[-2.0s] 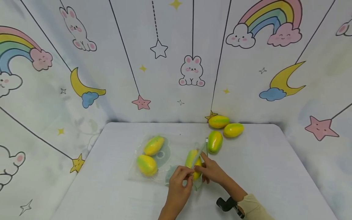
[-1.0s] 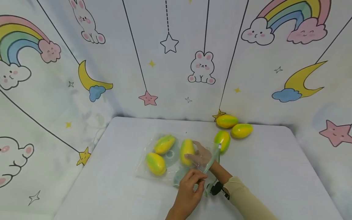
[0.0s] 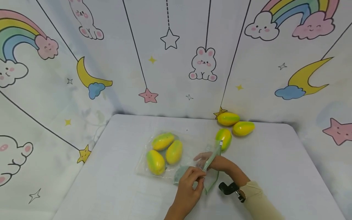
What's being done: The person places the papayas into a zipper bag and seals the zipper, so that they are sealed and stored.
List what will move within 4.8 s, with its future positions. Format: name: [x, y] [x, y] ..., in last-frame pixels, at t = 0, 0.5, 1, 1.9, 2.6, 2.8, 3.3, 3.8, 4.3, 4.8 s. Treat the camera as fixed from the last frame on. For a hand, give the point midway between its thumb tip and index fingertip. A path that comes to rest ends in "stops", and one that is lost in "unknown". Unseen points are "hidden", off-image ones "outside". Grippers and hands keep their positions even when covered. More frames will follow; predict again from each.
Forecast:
yellow-green papaya: [223, 139] [224, 139] [222, 138] [230, 135] [229, 136] [232, 137] [235, 141] [235, 146] [233, 153] [226, 163]
right hand: [198, 163] [229, 141] [225, 139] [231, 136] [231, 137] [233, 137] [237, 140] [237, 143] [236, 150] [229, 159]

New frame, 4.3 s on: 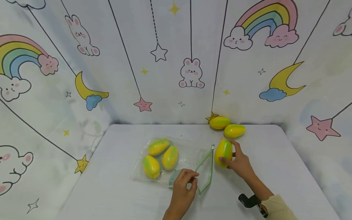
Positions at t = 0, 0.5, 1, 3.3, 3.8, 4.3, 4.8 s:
yellow-green papaya: [223, 153] [217, 163] [208, 167] [177, 152] [170, 150] [167, 152] [158, 160]
left hand: [200, 179] [200, 179] [200, 179] [203, 182] [203, 181] [203, 182] [206, 184]
right hand: [226, 150] [219, 158] [211, 162] [183, 153] [179, 154] [178, 157] [172, 166]

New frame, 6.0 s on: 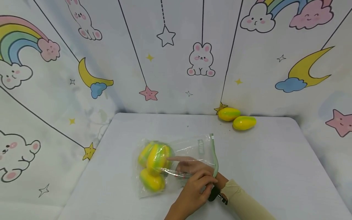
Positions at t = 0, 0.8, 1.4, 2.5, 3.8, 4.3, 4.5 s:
yellow-green papaya: [244, 123] [244, 123] [244, 123] [242, 121] [241, 132] [237, 142] [235, 145]
left hand: [216, 185] [214, 182] [208, 173] [212, 175] stops
right hand: [173, 166] [180, 165] [233, 134] [239, 128] [245, 131] [241, 139] [238, 142]

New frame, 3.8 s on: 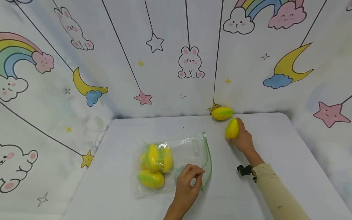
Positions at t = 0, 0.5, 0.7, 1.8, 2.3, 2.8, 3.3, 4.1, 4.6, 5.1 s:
clear zipper bag with green seal: [173, 165] [173, 166] [173, 166] [172, 166] [174, 167] [174, 168] [177, 168] [177, 165] [180, 166] [181, 168]
yellow-green papaya: [232, 130] [229, 139] [226, 142] [216, 155] [208, 163] [193, 157] [186, 159] [190, 158] stops
yellow-green papaya: [222, 114] [222, 114] [222, 114] [222, 114] [222, 114] [222, 114] [222, 114] [220, 113] [230, 147] [233, 153]
left hand: [205, 175] [205, 174] [205, 174] [204, 173] [207, 174] [211, 177] [215, 181] [211, 177] [213, 179] [214, 181]
right hand: [237, 129] [233, 137] [230, 139] [219, 152] [210, 161] [199, 158] [198, 162] [219, 115] [240, 132] [236, 148]

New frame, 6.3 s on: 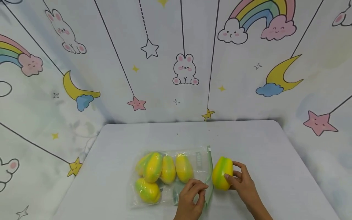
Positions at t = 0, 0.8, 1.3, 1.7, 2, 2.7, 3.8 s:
yellow-green papaya: [222, 173] [207, 182] [198, 176] [178, 174] [174, 178] [180, 183] [180, 183]
left hand: [208, 190] [208, 192] [211, 198] [214, 202] [215, 203] [216, 202] [185, 184]
right hand: [229, 168] [211, 173] [202, 173] [191, 175] [186, 178] [203, 177] [220, 174]

